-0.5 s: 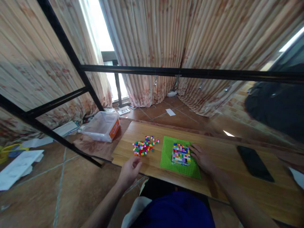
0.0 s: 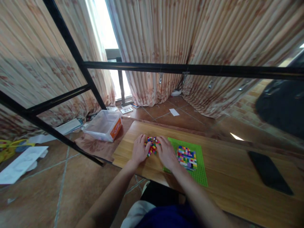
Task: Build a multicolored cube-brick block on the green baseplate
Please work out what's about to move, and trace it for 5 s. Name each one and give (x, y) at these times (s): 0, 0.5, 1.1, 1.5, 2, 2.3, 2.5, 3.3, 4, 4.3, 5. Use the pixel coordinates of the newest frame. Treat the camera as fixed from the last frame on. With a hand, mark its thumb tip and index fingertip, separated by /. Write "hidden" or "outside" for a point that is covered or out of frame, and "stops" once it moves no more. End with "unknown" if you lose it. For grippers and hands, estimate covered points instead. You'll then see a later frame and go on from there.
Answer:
pile of loose multicolored cube bricks: (152, 146) (154, 145) (157, 151) (158, 150) (158, 148) stops
small cluster of multicolored bricks: hidden hidden hidden hidden hidden hidden (155, 158) (167, 152) (178, 161) (171, 160) (165, 158)
red cube brick: hidden hidden hidden hidden hidden hidden hidden hidden hidden (193, 168) (205, 153)
left hand: (149, 143)/(146, 136) (154, 143)/(156, 138) (147, 143)/(150, 138) (148, 142)/(150, 139) (148, 142)/(151, 139) (148, 142)/(151, 139) (148, 141)/(150, 139) (170, 157)/(168, 153) (183, 166)/(180, 168) (175, 165)/(172, 168) (166, 162)/(164, 167)
right hand: (158, 144)/(156, 138) (155, 142)/(153, 138) (167, 154)/(161, 148) (157, 164)/(154, 162) (157, 161)/(155, 157) (157, 161)/(155, 157) (157, 161)/(155, 157) (172, 158)/(170, 156) (184, 171)/(181, 170) (195, 172)/(192, 166) (207, 156)/(202, 154)

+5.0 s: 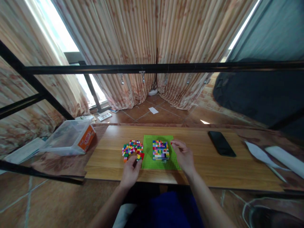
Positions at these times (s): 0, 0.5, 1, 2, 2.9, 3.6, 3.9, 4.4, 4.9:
red cube brick: (171, 142) (162, 141) (162, 141) hidden hidden hidden hidden hidden hidden
yellow cube brick: hidden hidden hidden hidden (142, 162) (143, 161) (154, 152) (166, 146) (163, 144)
right hand: (173, 144)/(170, 144) (162, 141)/(160, 140) (162, 142)/(160, 141) (162, 148)/(159, 146) (144, 163)/(141, 159) (145, 162)/(140, 163) (156, 154)/(152, 154) (167, 146)/(166, 147) (164, 144)/(164, 146)

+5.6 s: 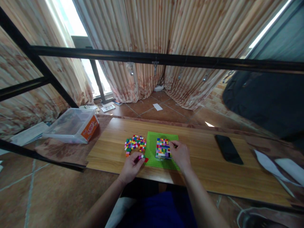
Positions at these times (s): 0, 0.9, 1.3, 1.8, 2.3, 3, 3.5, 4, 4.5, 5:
white cube brick: hidden hidden hidden hidden hidden (143, 155) (165, 147) (168, 146) (165, 145) (170, 145)
right hand: (170, 142)/(168, 145) (169, 142)/(168, 143) (168, 141)/(167, 143) (171, 142)/(169, 144) (146, 157)/(142, 156) (145, 157)/(141, 161) (167, 149)/(163, 147) (169, 145)/(169, 147) (167, 144)/(168, 146) (170, 144)/(169, 146)

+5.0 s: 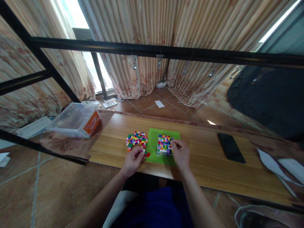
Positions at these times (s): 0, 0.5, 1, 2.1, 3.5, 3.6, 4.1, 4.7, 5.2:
white cube brick: (171, 141) (170, 141) (169, 140) (169, 138) (178, 138) (176, 138) (173, 138) (173, 139) hidden
left hand: (145, 152)/(145, 154) (144, 153)/(144, 153) (145, 153)/(145, 155) (145, 155)/(146, 154) (145, 153)/(144, 147) stops
right hand: (172, 141)/(171, 142) (170, 140)/(169, 142) (169, 140)/(168, 141) (171, 141)/(169, 137) (181, 139)/(176, 139) (178, 139)/(173, 140) (174, 139)/(171, 142) (173, 139)/(170, 141) (169, 151)/(165, 149)

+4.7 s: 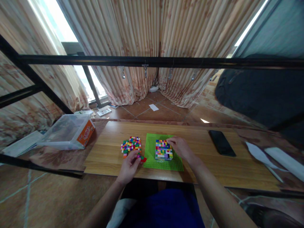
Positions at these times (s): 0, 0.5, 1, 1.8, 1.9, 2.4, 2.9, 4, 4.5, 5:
red cube brick: hidden hidden hidden (144, 160) (145, 158) (167, 148) (169, 144) (170, 141) (168, 140) hidden
right hand: (167, 141)/(165, 143) (163, 154)/(159, 152) (145, 159)/(142, 158) (145, 160)/(142, 161) (147, 159)/(144, 159) (169, 149)/(168, 150) (170, 143)/(169, 146) (170, 141)/(170, 140) (168, 140)/(166, 141) unknown

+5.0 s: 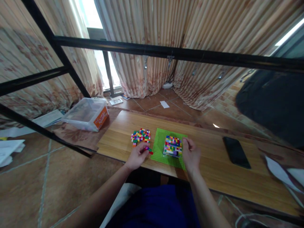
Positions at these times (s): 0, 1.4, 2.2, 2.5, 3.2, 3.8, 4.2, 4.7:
green cube brick: hidden (171, 147) (178, 143) (179, 143) (178, 141) hidden hidden hidden

